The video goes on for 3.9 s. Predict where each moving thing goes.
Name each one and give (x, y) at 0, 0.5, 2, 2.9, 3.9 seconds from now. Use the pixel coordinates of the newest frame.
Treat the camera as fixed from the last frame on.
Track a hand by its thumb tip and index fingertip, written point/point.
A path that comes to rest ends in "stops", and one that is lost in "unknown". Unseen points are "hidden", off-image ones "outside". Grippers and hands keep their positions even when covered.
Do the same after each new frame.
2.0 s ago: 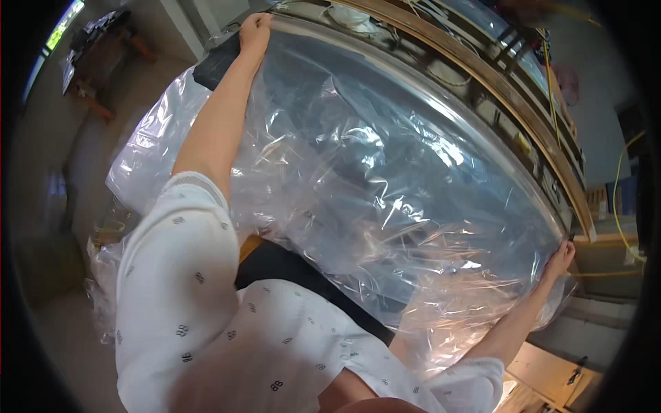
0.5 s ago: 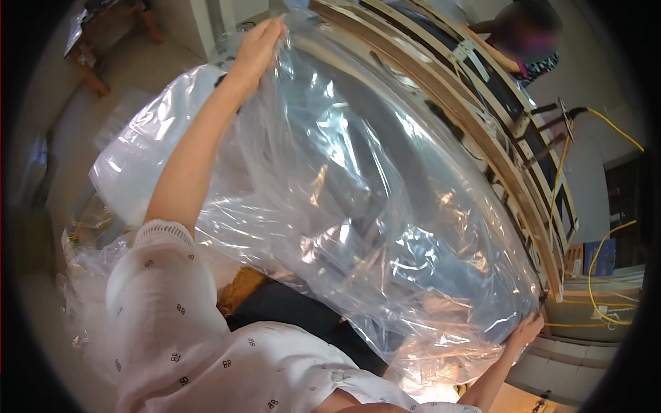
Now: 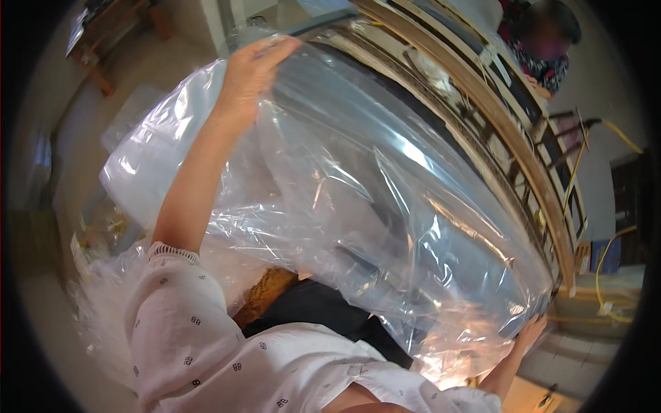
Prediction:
large clear plastic sheet: (377, 212) (431, 269) (441, 259) (457, 249) (447, 272)
left hand: (291, 47)/(296, 50) (273, 14)/(271, 0) (365, 65)/(353, 61) (373, 43)/(361, 41) (422, 338)/(446, 333)
right hand: (538, 315)/(546, 313) (510, 303)/(527, 293) (549, 267)/(549, 266) (555, 269)/(551, 273) (545, 283)/(542, 284)

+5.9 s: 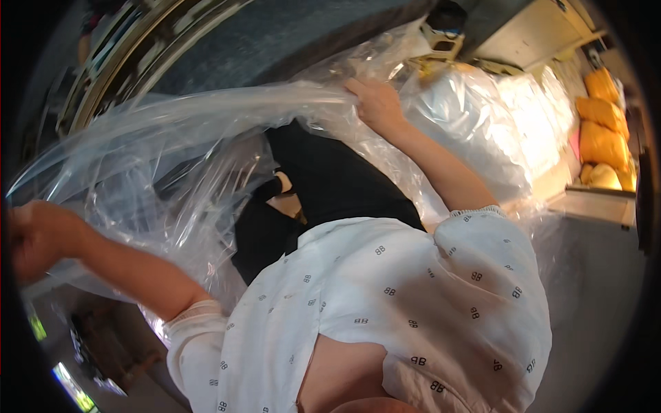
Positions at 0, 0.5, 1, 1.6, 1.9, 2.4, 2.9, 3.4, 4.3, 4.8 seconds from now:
large clear plastic sheet: (196, 155) (290, 98) (239, 88) (240, 89) (294, 59) (338, 40) stops
large clear plastic sheet: (485, 129) (485, 129) (485, 129) (485, 129) (485, 129) (472, 107) (469, 126) (512, 128) (486, 155) (500, 166)
right hand: (362, 101)/(355, 93) (526, 25)/(527, 27) outside outside (463, 52)/(464, 58) (438, 107)/(454, 122) (474, 148)/(471, 147) (513, 134)/(508, 133) (531, 262)/(531, 259) (441, 154)/(439, 146)

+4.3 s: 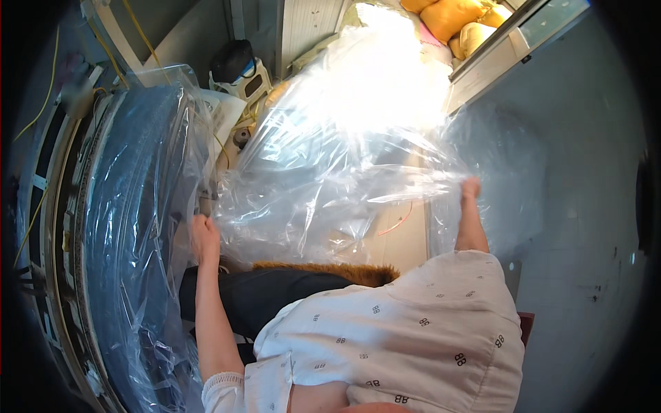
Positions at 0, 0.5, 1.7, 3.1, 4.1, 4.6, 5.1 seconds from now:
large clear plastic sheet: (336, 165) (347, 195) outside outside outside outside (196, 392)
left hand: (211, 220)/(207, 225) (245, 228)/(247, 216) outside outside outside outside outside
right hand: (465, 173)/(463, 171) (291, 225)/(285, 221) outside (148, 376)/(154, 372) (143, 376)/(142, 370) (155, 386)/(157, 377) (266, 213)/(260, 192)

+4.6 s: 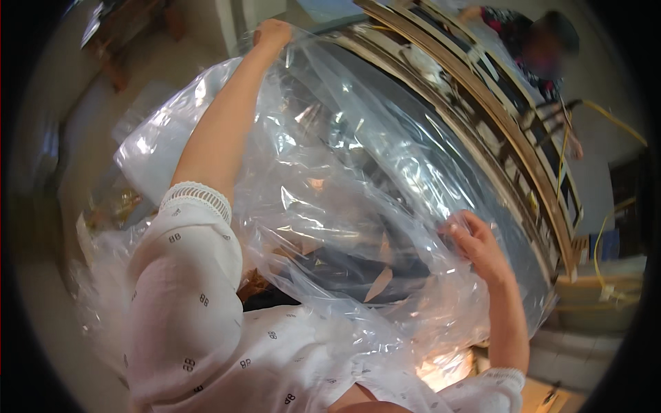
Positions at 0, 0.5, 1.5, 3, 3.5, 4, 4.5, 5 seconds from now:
large clear plastic sheet: (346, 222) (386, 256) (430, 260) (416, 209) (419, 200) (427, 208) (454, 246) (490, 271)
left hand: (279, 30)/(277, 30) (317, 33)/(318, 29) (249, 30)/(244, 27) (351, 36)/(348, 35) (353, 33)/(344, 30) (327, 25)/(320, 29) (242, 8)/(236, 1) (432, 133)/(428, 128)
right hand: (450, 232)/(446, 234) (437, 358)/(446, 355) (501, 335)/(506, 331) (551, 276)/(552, 276) (555, 270)/(554, 274) (555, 270)/(553, 269) (519, 293)/(531, 289) (544, 308)/(551, 308)

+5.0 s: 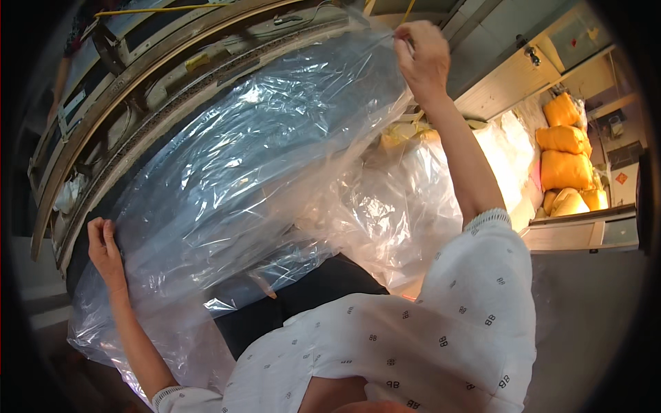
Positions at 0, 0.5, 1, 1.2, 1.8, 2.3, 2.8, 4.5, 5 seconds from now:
large clear plastic sheet: (258, 170) (258, 168) (252, 201) (253, 223) (217, 201) (214, 206) (208, 206) (137, 323) (153, 322)
left hand: (108, 225)/(105, 226) (114, 227)/(113, 230) (106, 360)/(103, 362) (126, 368)/(123, 365) (67, 235)/(68, 236) (69, 236)/(72, 239) (65, 237)/(62, 236) (159, 375)/(158, 369) (199, 367)/(183, 355)
right hand: (389, 55)/(396, 42) (360, 55)/(368, 43) (328, 61)/(325, 51) (317, 55)/(316, 52) (323, 24)/(327, 23) (332, 20)/(344, 21) (332, 29)/(342, 30) outside (145, 320)/(135, 310)

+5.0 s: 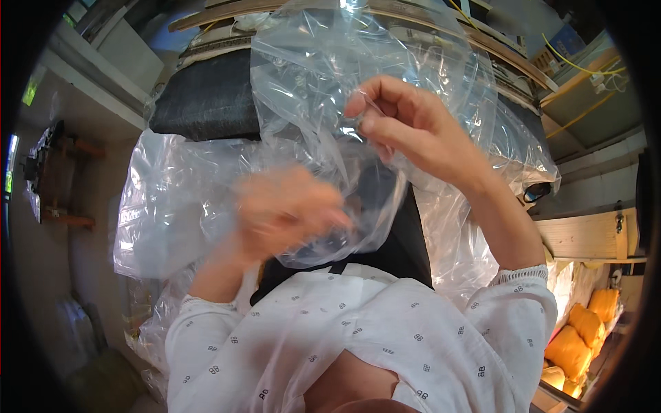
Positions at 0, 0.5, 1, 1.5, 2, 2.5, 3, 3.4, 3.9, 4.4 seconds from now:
large clear plastic sheet: (362, 134) (330, 156) (228, 168) (315, 190) (390, 190) (450, 158) (413, 178) (344, 172) (314, 156) (312, 150)
left hand: (332, 210)/(329, 188) (305, 130)/(296, 108) (184, 113)/(170, 106) (66, 166)/(66, 167) (162, 69)/(157, 71) (159, 90)/(153, 92) (164, 97)/(157, 99) (154, 83)/(152, 86) (157, 79)/(157, 80) (165, 71)/(163, 74)
right hand: (367, 125)/(354, 113) (354, 148)/(328, 122) (283, 20)/outside (428, 289)/(429, 291) (486, 337)/(486, 338) (626, 141)/(628, 137) (541, 137)/(543, 135) (509, 82)/(505, 77) (321, 192)/(310, 179) (489, 92)/(488, 55)

